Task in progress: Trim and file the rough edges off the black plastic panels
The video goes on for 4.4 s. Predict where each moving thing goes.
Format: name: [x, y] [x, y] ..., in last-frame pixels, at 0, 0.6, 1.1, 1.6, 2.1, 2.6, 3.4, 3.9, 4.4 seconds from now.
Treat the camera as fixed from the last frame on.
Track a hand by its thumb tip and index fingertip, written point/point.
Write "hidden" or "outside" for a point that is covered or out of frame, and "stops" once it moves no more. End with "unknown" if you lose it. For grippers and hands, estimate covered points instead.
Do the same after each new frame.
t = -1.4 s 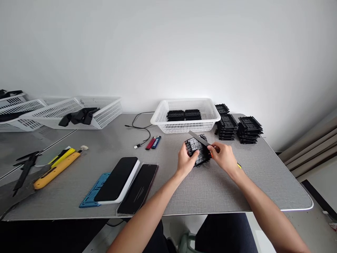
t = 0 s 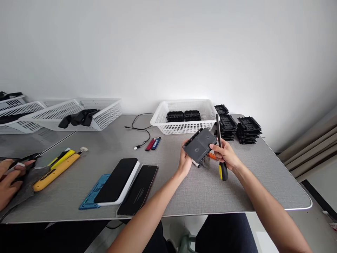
black plastic panel: [200, 145] [196, 141] [195, 138] [197, 139] [190, 142] [189, 142] [190, 143] [192, 142] [198, 145]
left hand: [194, 147]/[192, 143] [193, 145]/[192, 141] [193, 145]/[191, 140] [194, 146]/[192, 140] [187, 141]/[185, 139] [185, 142]/[183, 139] [187, 142]/[185, 139] [191, 144]/[188, 142] [192, 148]/[193, 146]
right hand: [210, 146]/[215, 145] [214, 138]/[214, 142] [207, 146]/[215, 157] [209, 145]/[217, 155] [213, 142]/[221, 152] [213, 143]/[219, 150] [215, 143]/[220, 148] [215, 143]/[220, 150] [212, 146]/[219, 154]

